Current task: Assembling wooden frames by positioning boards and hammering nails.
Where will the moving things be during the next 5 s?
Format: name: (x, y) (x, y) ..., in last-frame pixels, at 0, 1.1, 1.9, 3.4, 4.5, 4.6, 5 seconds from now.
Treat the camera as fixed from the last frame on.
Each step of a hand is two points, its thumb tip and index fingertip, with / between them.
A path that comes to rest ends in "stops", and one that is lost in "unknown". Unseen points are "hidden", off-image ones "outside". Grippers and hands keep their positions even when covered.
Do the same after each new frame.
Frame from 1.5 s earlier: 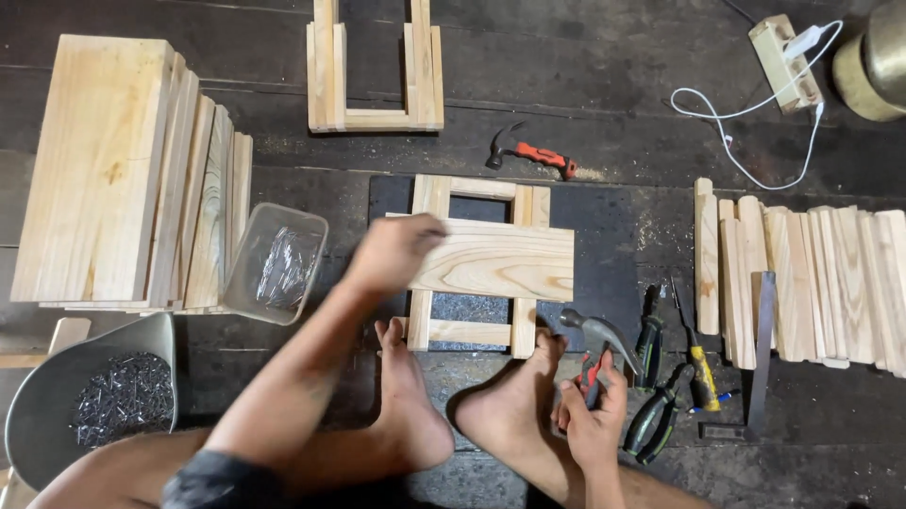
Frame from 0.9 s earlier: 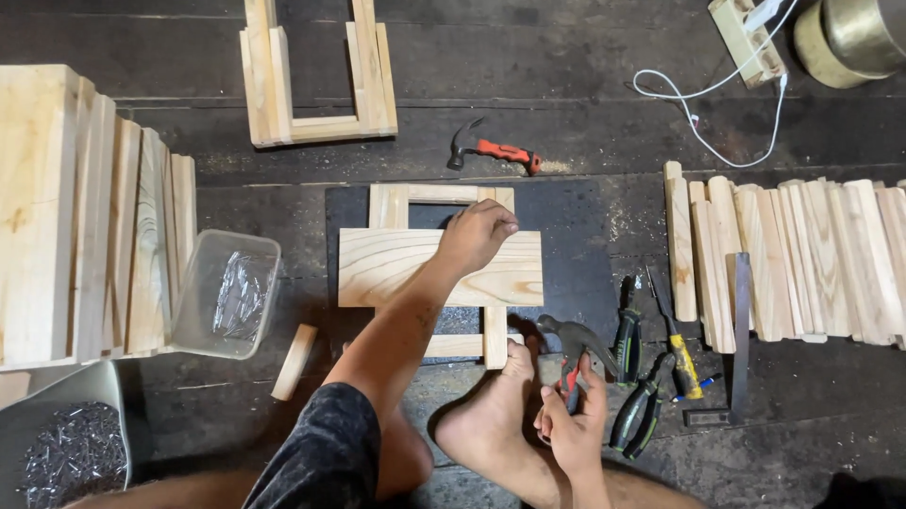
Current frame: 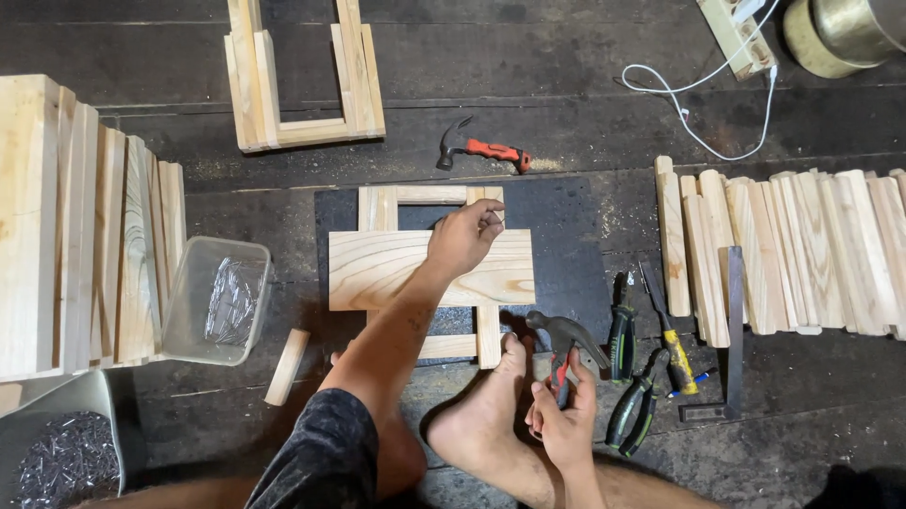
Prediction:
claw hammer with red and grey grip: (563, 359) (563, 350) (561, 308) (535, 252) (520, 238) (523, 237) (512, 244)
left hand: (495, 228)/(500, 209) (499, 226)/(500, 228) (494, 227)/(497, 230) (472, 222)/(474, 199) (474, 211)/(465, 190) stops
right hand: (540, 389)/(572, 351) (540, 381)/(573, 341) (541, 346)/(570, 306) (525, 284)/(536, 238) (520, 276)/(513, 230) (521, 275)/(515, 233) (516, 278)/(510, 239)

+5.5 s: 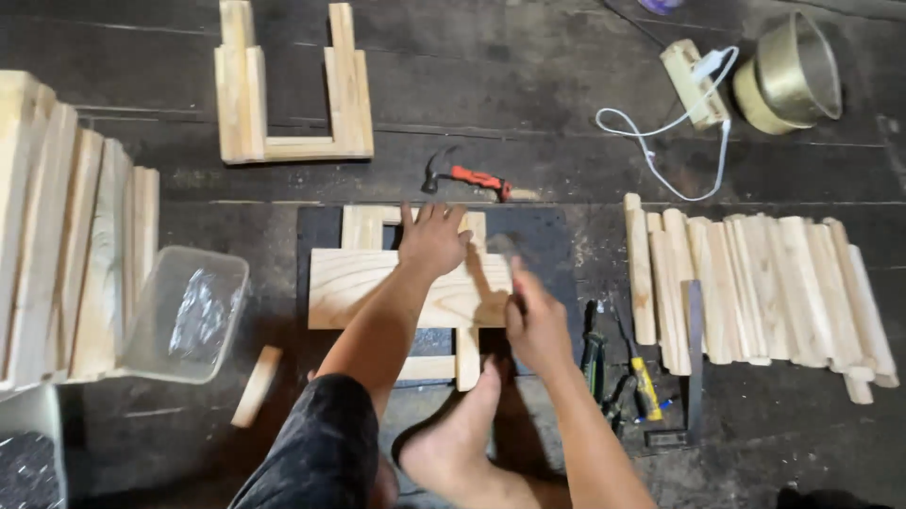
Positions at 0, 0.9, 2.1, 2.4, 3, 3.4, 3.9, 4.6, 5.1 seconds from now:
claw hammer with red and grey grip: (510, 269) (531, 306) (554, 352) (554, 350) (558, 346) (551, 347) (547, 348) (525, 278) (536, 289)
small steel nail: hidden hidden hidden (289, 274) (486, 255) (491, 258) (488, 261) (485, 258) (491, 262)
left hand: (469, 226)/(459, 206) (459, 211)/(453, 184) (212, 312)/(219, 294) (275, 283)/(284, 259) (486, 256)/(485, 259) (487, 259)/(487, 261) (489, 268)/(486, 262) (479, 271)/(481, 266) (484, 273)/(484, 266)
right hand: (510, 301)/(510, 267) (521, 344)/(530, 314) (536, 380)/(559, 344) (534, 381)/(558, 347) (539, 377)/(564, 343) (534, 379)/(556, 345) (532, 376)/(552, 347) (517, 312)/(523, 275) (521, 321)/(532, 288)

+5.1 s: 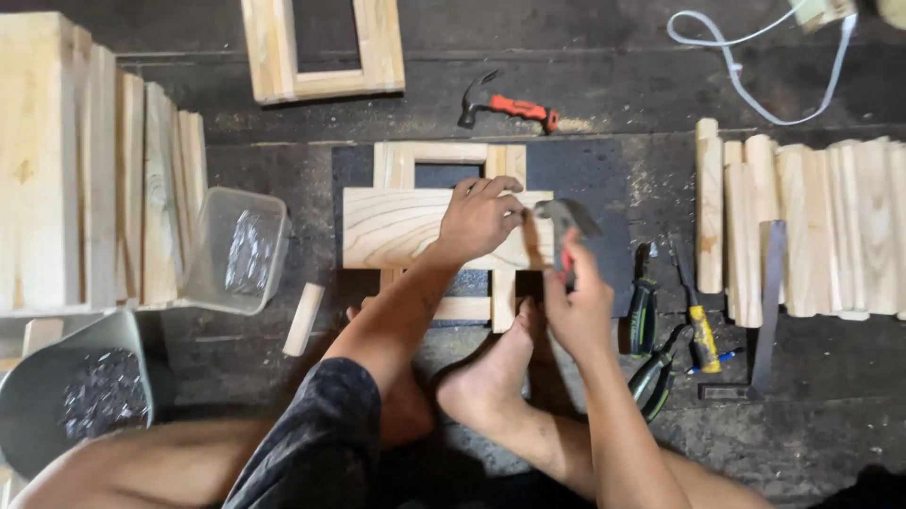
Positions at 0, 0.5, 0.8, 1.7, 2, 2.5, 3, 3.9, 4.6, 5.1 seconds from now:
claw hammer with red and grey grip: (565, 238) (610, 265) (608, 265) (599, 267) (602, 265) (601, 266) (602, 266) (577, 265) (562, 251) (597, 278)
left hand: (513, 222)/(513, 214) (228, 257)/(224, 256) (245, 270)/(246, 263) (515, 231)/(516, 228) (518, 229)/(514, 227) (513, 229)/(524, 227) (519, 232)/(522, 225) (517, 240)/(508, 227) (512, 238)/(512, 225) (329, 227)/(325, 193)
right hand: (546, 272)/(560, 237) (585, 291)/(632, 256) (581, 292)/(626, 257) (575, 292)/(615, 259) (578, 290)/(618, 257) (578, 291)/(617, 258) (573, 296)/(606, 265) (556, 292)/(584, 257) (549, 294)/(554, 252) (582, 305)/(596, 264)

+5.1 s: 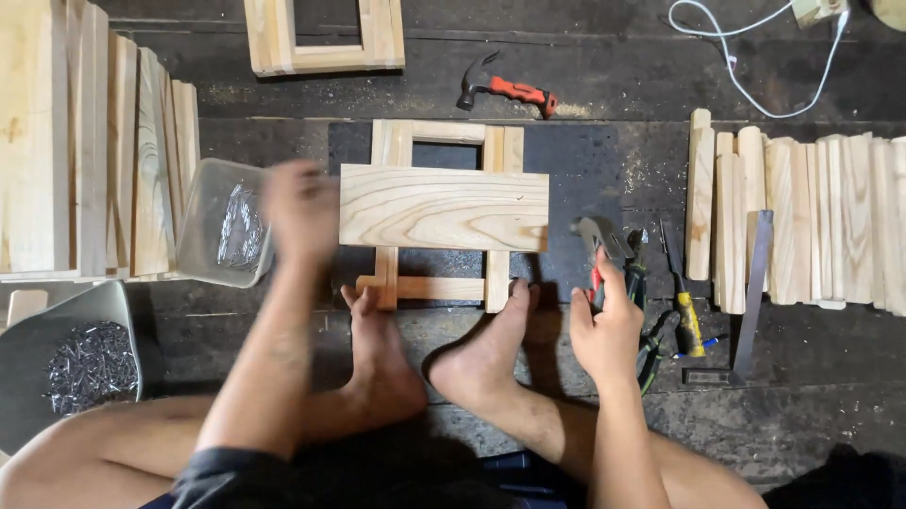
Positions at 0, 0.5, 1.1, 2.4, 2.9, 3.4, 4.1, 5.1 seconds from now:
claw hammer with red and grey grip: (597, 259) (554, 254) (529, 253) (495, 256) (468, 238) (382, 178) (384, 165) (488, 264)
small steel nail: hidden hidden (224, 211) (340, 170) (346, 172) (352, 173) (349, 170) (338, 181)
left hand: (329, 203)/(326, 167) (247, 239)/(246, 234) (285, 209)/(281, 190) (373, 167)/(379, 164) (380, 172)/(381, 166) (383, 175)/(383, 167) (378, 176)/(382, 167) (259, 244)/(265, 239)
right hand: (581, 286)/(597, 245) (539, 285)/(556, 247) (512, 284)/(529, 242) (485, 294)/(499, 253) (462, 276)/(472, 238) (386, 214)/(377, 172) (385, 212)/(374, 181) (474, 305)/(492, 266)

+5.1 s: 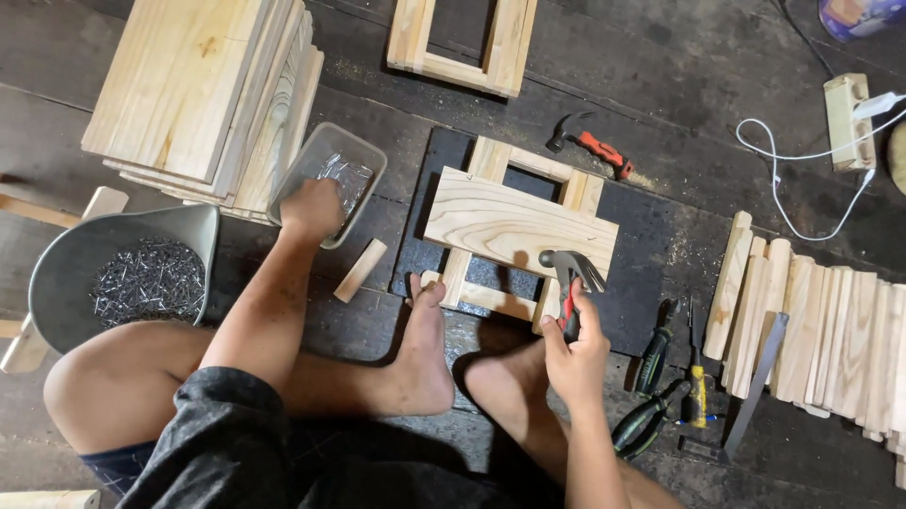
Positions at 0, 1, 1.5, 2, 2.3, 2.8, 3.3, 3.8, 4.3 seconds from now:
claw hammer with red and grey grip: (569, 290) (562, 295) (551, 279) (491, 204) (494, 205) (552, 261) (554, 284) (542, 283) (542, 281)
left hand: (331, 210)/(334, 207) (475, 194)/(476, 195) (476, 198)/(476, 197) (470, 197)/(474, 195) (470, 198)/(472, 197) (389, 175)/(391, 162) (342, 201)/(343, 196) (446, 196)/(463, 188) (466, 208)/(468, 204)
right hand: (545, 322)/(571, 292) (542, 323)/(564, 293) (530, 307)/(554, 272) (487, 236)/(493, 202) (491, 236)/(497, 205) (534, 294)/(554, 257) (534, 315)/(557, 282) (522, 312)/(543, 283) (522, 315)/(542, 282)

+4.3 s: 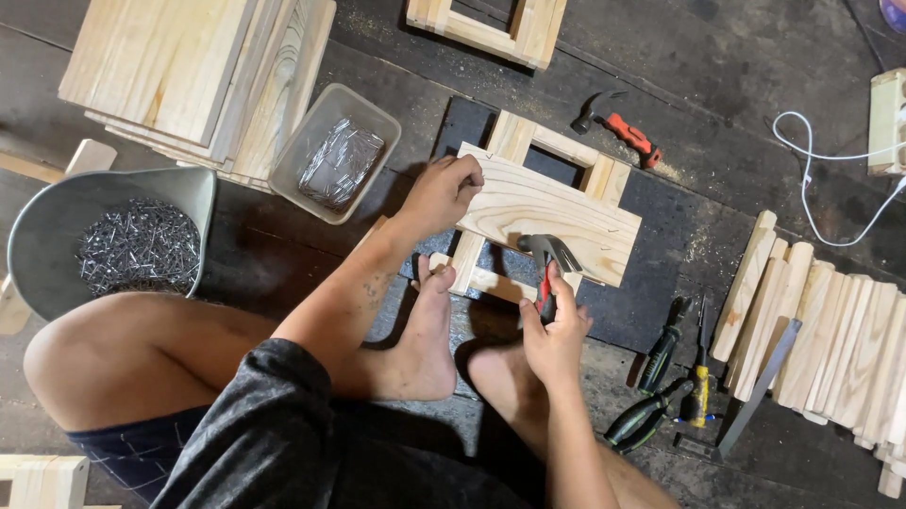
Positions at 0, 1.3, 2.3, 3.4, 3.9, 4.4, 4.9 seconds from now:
claw hammer with red and grey grip: (546, 273) (498, 208) (530, 154) (546, 159) (548, 171) (542, 172) (546, 179)
left hand: (474, 189)/(477, 185) (470, 198)/(469, 183) (469, 139)/(473, 129) (476, 141)/(476, 135) (478, 145)/(476, 140) (477, 153)/(474, 147) (470, 144)/(470, 138)
right hand: (522, 306)/(546, 273) (492, 243)/(499, 207) (515, 193)/(527, 154) (516, 199)/(530, 170) (511, 200)/(524, 181) (515, 203)/(523, 181) (512, 205)/(515, 192)

